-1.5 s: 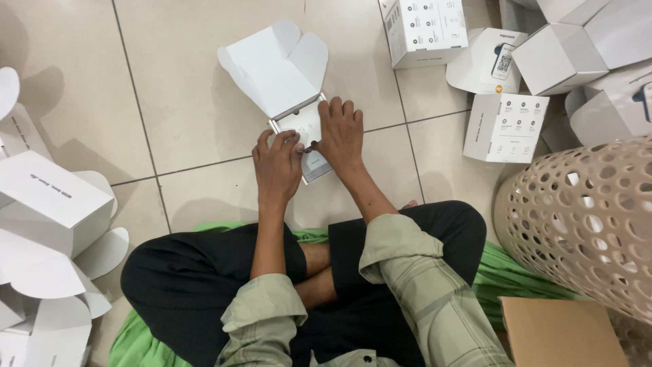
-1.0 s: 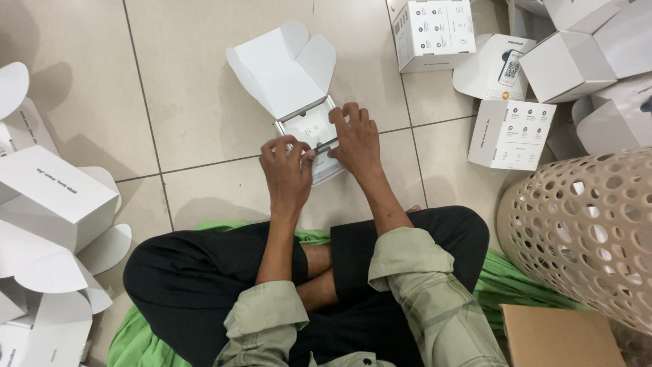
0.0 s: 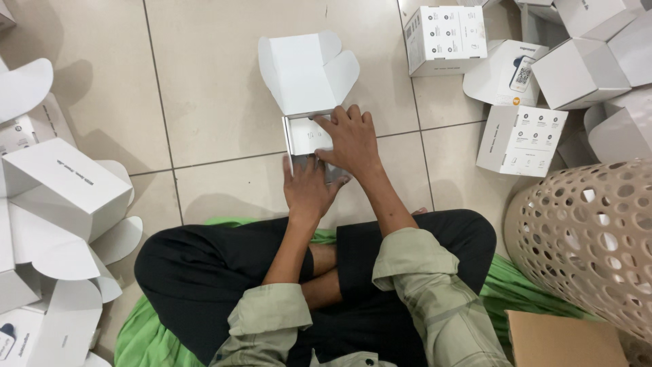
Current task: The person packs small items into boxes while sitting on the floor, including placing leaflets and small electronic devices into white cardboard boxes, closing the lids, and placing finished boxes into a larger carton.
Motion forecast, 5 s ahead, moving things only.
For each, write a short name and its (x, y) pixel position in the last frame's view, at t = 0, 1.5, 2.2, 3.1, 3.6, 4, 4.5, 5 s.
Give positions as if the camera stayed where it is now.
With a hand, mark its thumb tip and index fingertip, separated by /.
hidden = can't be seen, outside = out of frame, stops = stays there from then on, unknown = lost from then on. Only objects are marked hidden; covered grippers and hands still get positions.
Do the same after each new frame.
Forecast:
left hand: (349, 177)/(317, 152) (348, 185)/(315, 155) (348, 179)/(314, 158) (347, 183)/(324, 180) (310, 160)/(281, 136) (301, 154)/(287, 136) (307, 155)/(292, 139) (316, 155)/(287, 132)
right hand: (321, 153)/(319, 119) (316, 156)/(315, 132) (317, 152)/(316, 147) (336, 141)/(328, 125) (326, 144)/(324, 122) (330, 173)/(329, 128) (330, 148)/(326, 120) (318, 156)/(325, 122)

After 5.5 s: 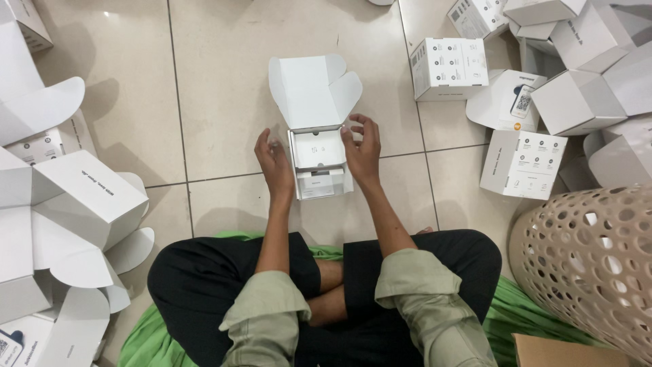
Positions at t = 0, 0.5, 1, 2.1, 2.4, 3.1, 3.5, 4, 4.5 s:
white cardboard product box: (319, 151) (314, 159) (315, 160) (332, 171) (338, 169) (335, 162) (335, 160) (331, 168) (333, 152)
left hand: (275, 140)/(269, 129) (267, 112)/(281, 110) (285, 115)/(284, 120) (333, 189)/(325, 170) (328, 176)/(309, 142) (312, 173)/(294, 133) (314, 171)/(295, 133) (324, 206)/(289, 144) (310, 217)/(297, 155)
right hand: (343, 129)/(350, 119) (351, 109)/(340, 112) (349, 138)/(360, 119) (355, 165)/(361, 168) (355, 162)/(363, 167) (351, 162)/(357, 150) (316, 216)/(306, 184) (318, 176)/(308, 176) (327, 206)/(302, 188)

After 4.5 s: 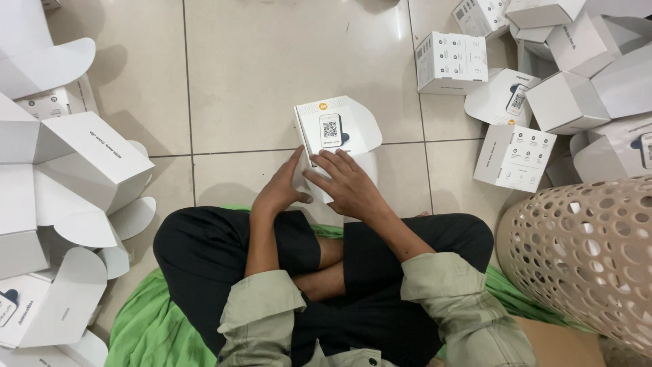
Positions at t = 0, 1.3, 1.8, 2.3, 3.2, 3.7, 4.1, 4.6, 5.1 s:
white cardboard product box: (336, 143) (304, 147) (322, 141) (324, 148) (318, 145) (316, 144) (317, 148) (316, 148) (311, 154)
left hand: (312, 205)/(301, 145) (273, 115)/(275, 117) (294, 85)/(305, 119) (318, 107)/(299, 123) (322, 136)/(291, 118) (318, 134)/(288, 118) (319, 135)/(288, 117) (323, 142)/(290, 120) (323, 156)/(276, 131)
right hand: (330, 193)/(307, 174) (364, 123)/(344, 143) (354, 136)/(355, 134) (347, 157)/(348, 146) (343, 137)/(344, 115) (342, 136)/(347, 136) (344, 145)/(348, 155) (348, 152)/(350, 162) (343, 158)/(351, 166)

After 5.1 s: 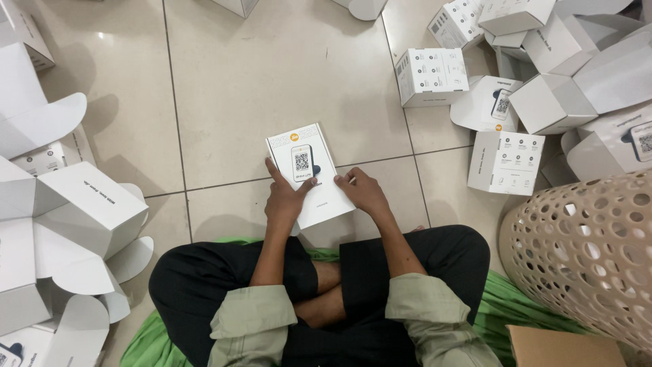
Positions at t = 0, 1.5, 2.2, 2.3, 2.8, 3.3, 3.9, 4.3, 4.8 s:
white cardboard product box: (308, 171) (318, 18) stops
white cardboard product box: (505, 159) (505, 159) (505, 159) (505, 159) (515, 152) (448, 165) (310, 195) (319, 217) (338, 212)
left hand: (316, 180)/(266, 159) (287, 161)/(281, 154) (502, 165)/(500, 135) (530, 165)/(528, 139) (510, 145)/(469, 130) (443, 164)/(425, 152) (336, 256)/(336, 217) (335, 245)/(324, 205) (362, 295)/(353, 239)
right hand: (337, 178)/(347, 184) (329, 97)/(322, 82) (451, 149)/(471, 122) (495, 151)/(514, 129) (494, 160)/(555, 165) (497, 152)/(471, 181) (355, 177)/(362, 154) (339, 228)/(340, 187) (360, 167)/(360, 193)

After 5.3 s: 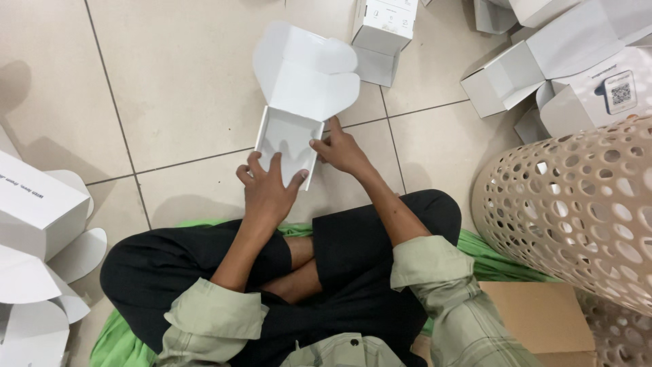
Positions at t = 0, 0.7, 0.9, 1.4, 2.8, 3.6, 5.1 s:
white cardboard product box: (289, 141) (269, 115) (260, 118) stops
white leaflet with QR code: hidden hidden hidden hidden outside (532, 355) (552, 360)
left hand: (307, 178)/(279, 159) (300, 164)/(278, 148) (335, 170)/(323, 138) outside outside/(545, 361) (538, 359)/(547, 323) outside/(553, 354)
right hand: (311, 140)/(327, 110) (302, 148)/(311, 122) (320, 157)/(326, 123) outside outside outside outside

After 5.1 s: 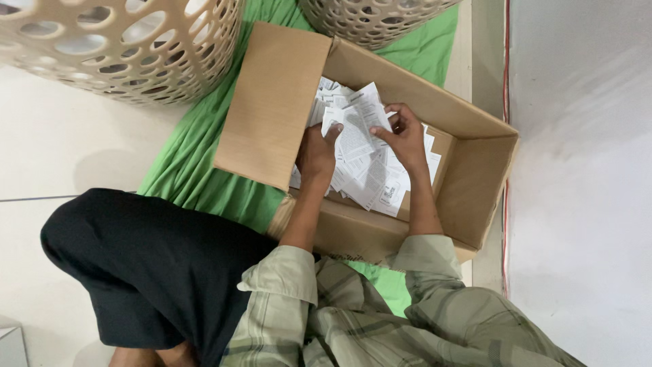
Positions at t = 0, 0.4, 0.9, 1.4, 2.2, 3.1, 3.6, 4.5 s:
white leaflet with QR code: (334, 133) (332, 128) (333, 121) (343, 120) (341, 141) (114, 204) outside outside
white leaflet with round Jio logo: (372, 114) (375, 116) (354, 123) (386, 111) (350, 149) (168, 162) outside outside
left hand: (341, 127)/(333, 126) (331, 114)/(331, 118) (357, 128)/(350, 115) (345, 131)/(333, 112) (345, 118)/(346, 120) (160, 180)/(71, 148) outside outside
right hand: (373, 131)/(384, 117) (385, 120)/(382, 112) (362, 126)/(360, 122) (396, 110)/(394, 106) (361, 142)/(363, 136) (204, 143)/(201, 140) outside outside

